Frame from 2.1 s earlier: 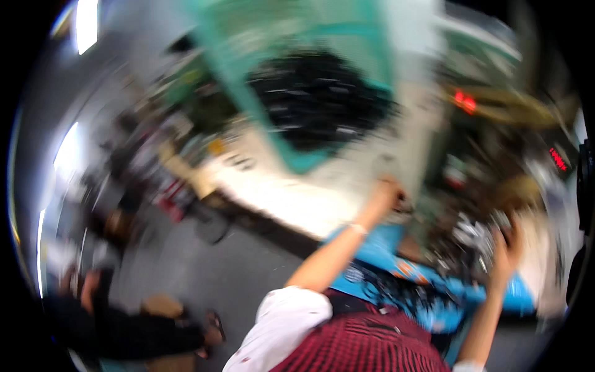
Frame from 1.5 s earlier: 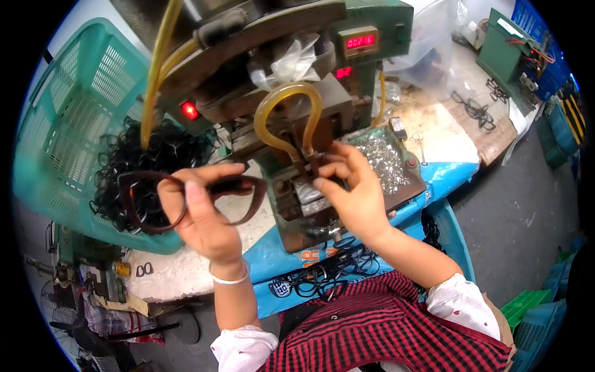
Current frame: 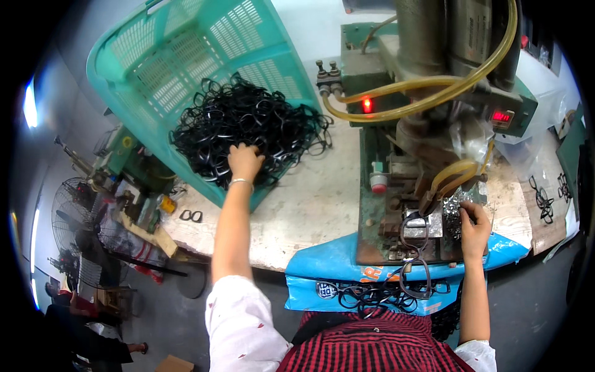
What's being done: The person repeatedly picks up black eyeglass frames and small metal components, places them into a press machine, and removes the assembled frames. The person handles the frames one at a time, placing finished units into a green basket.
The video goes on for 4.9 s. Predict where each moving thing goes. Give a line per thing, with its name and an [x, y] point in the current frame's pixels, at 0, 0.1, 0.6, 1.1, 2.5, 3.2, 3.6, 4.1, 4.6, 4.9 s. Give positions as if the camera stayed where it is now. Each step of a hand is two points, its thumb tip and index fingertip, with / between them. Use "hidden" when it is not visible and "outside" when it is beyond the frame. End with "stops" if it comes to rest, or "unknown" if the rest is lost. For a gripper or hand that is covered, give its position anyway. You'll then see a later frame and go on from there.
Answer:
dark brown eyeglass frame: hidden hidden [317, 207] [333, 206] [350, 218] [343, 218] [366, 183] [417, 253] [415, 260] [416, 259]
left hand: [257, 157]/[255, 153] [268, 163]/[266, 161] [313, 177]/[311, 171] [330, 209]/[335, 199] [353, 226]/[355, 213] [335, 218]/[340, 211] [364, 188]/[367, 179] [404, 268]/[424, 260] [414, 269]/[424, 262] [294, 221]/[290, 210]
right hand: [465, 211]/[465, 206] [470, 218]/[471, 212] [433, 212]/[441, 192] [422, 212]/[437, 185] [435, 211]/[442, 190] [428, 214]/[430, 204] [418, 216]/[430, 188] [461, 225]/[464, 218] [456, 211]/[463, 197] [464, 206]/[465, 198]

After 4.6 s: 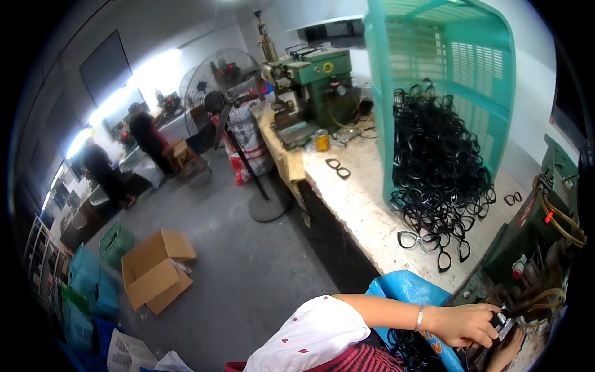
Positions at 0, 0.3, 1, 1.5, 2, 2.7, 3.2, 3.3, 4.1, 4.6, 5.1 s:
black eyeglass frame: [418, 241] [418, 241] [432, 232] [461, 257] [490, 336] [480, 338] [480, 336] [480, 336] [480, 336] hidden hidden
dark brown eyeglass frame: hidden hidden hidden hidden hidden hidden hidden hidden [454, 256] [489, 305] [474, 334]
left hand: [473, 346]/[483, 346] [417, 245]/[422, 234] [434, 227]/[433, 221] [454, 243]/[459, 254] [488, 329]/[481, 343] [478, 333]/[467, 354] [464, 244]/[459, 240] [460, 246]/[454, 244] [455, 249]/[457, 250] [489, 314]/[488, 315] [463, 336]/[481, 339]
right hand: [508, 337]/[518, 331] [512, 339]/[516, 334] [498, 358]/[503, 354] [507, 317]/[524, 310] [505, 343]/[513, 339] [503, 327]/[510, 323] [508, 332]/[512, 328] [504, 335]/[508, 332] [506, 318]/[522, 310] [504, 331]/[516, 319] [494, 339]/[500, 336]

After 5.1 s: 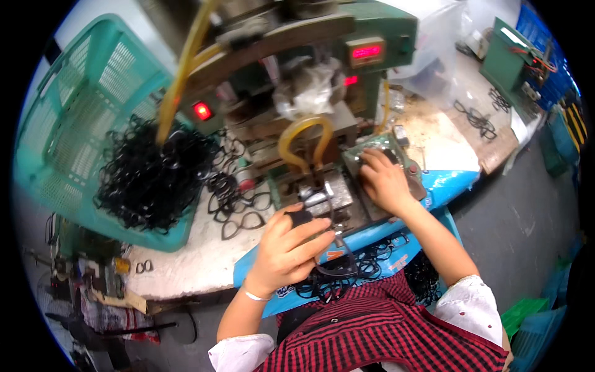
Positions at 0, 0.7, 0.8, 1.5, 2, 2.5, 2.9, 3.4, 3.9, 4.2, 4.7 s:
dark brown eyeglass frame: [243, 225] [244, 223] [248, 229] [247, 224] [245, 221] [231, 174] [236, 191] [219, 220] [227, 181] [266, 240] [321, 236]
left hand: [319, 250]/[331, 235] [243, 222]/[235, 219] [248, 228]/[241, 226] [234, 217]/[237, 212] [255, 221]/[254, 212] [237, 188]/[241, 184] [249, 197]/[246, 191] [222, 228]/[210, 201] [230, 189]/[229, 172] [265, 246]/[263, 238] [320, 249]/[331, 237]
right hand: [367, 182]/[367, 175] [376, 167]/[376, 163] [395, 176]/[395, 173] [334, 181]/[336, 167] [323, 198]/[327, 162] [378, 170]/[383, 164] [383, 152]/[388, 150] [323, 188]/[331, 165] [323, 185]/[336, 164] [329, 197]/[328, 183] [369, 162]/[370, 159]

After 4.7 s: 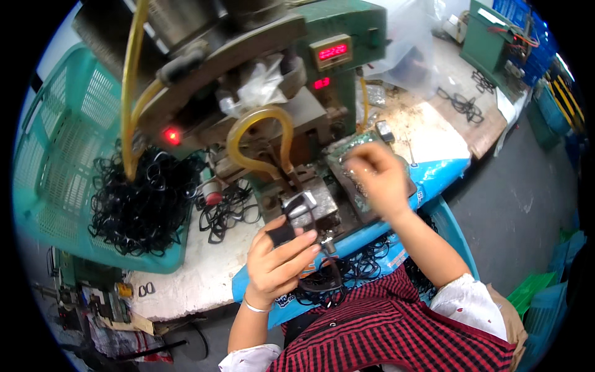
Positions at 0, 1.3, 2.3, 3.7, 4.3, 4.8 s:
dark brown eyeglass frame: [311, 244] [326, 239] hidden hidden hidden hidden
black eyeglass frame: hidden [217, 227] [278, 275] [315, 241] [315, 241] hidden
dark brown eyeglass frame: hidden hidden hidden [222, 235] [221, 228] [198, 213]
left hand: [308, 259]/[317, 246] [214, 219]/[217, 223] [228, 250]/[252, 242] [245, 220]/[242, 221] [218, 230]/[216, 223] [194, 220]/[197, 207]
right hand: [349, 164]/[350, 160] [370, 178]/[370, 172] [318, 212]/[312, 178] [371, 173]/[370, 166] [311, 188]/[310, 170] [304, 196]/[307, 158]

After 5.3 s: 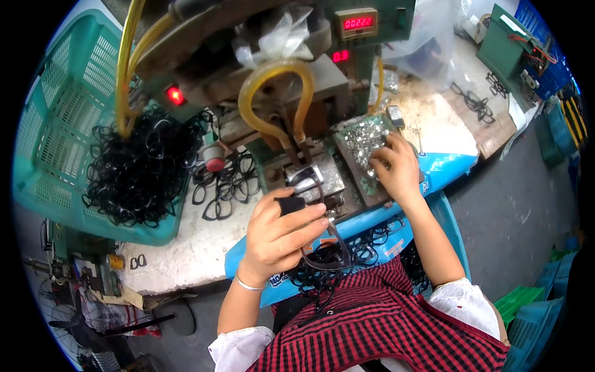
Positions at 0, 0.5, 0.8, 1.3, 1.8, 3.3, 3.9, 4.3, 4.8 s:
black eyeglass frame: hidden hidden hidden [211, 216] [203, 205] [316, 222] [316, 222] [316, 222] hidden
black eyeglass frame: hidden hidden hidden hidden hidden hidden [207, 181] [245, 267] [315, 226]
left hand: [317, 232]/[324, 224] [245, 244]/[233, 235] [222, 175]/[221, 169] [243, 182]/[240, 179] [197, 201]/[199, 199] [225, 180]/[215, 183] [219, 185]/[220, 188] [257, 264]/[259, 251] [322, 237]/[322, 230]
right hand: [376, 161]/[377, 153] [373, 153]/[372, 149] [368, 153]/[365, 147] [400, 181]/[398, 176] [319, 168]/[326, 136] [365, 153]/[363, 146] [337, 163]/[336, 145] [318, 169]/[324, 139] [372, 160]/[374, 148]

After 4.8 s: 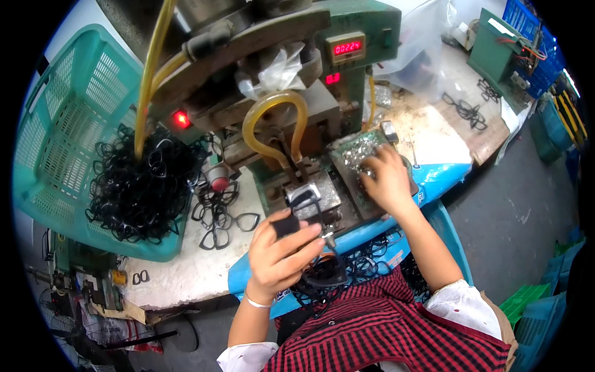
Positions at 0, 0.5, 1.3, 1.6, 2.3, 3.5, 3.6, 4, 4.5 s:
black eyeglass frame: [209, 232] [209, 232] [198, 225] [223, 226] [308, 258] [317, 235] [317, 235] [317, 235] hidden
black eyeglass frame: hidden hidden hidden hidden [206, 227] [206, 227] [206, 227] [216, 225] [295, 322]
left hand: [321, 249]/[321, 242] [314, 263]/[314, 252] [194, 227]/[193, 225] [214, 224]/[215, 222] [312, 266]/[316, 261] [214, 234]/[209, 225] [207, 235]/[204, 226] [208, 222]/[213, 216] [319, 303]/[318, 304]
right hand: [367, 174]/[368, 163] [373, 166]/[373, 160] [394, 189]/[392, 181] [312, 184]/[311, 159] [333, 188]/[329, 160] [392, 173]/[392, 167] [408, 181]/[409, 174] [317, 180]/[316, 161] [305, 190]/[312, 155]

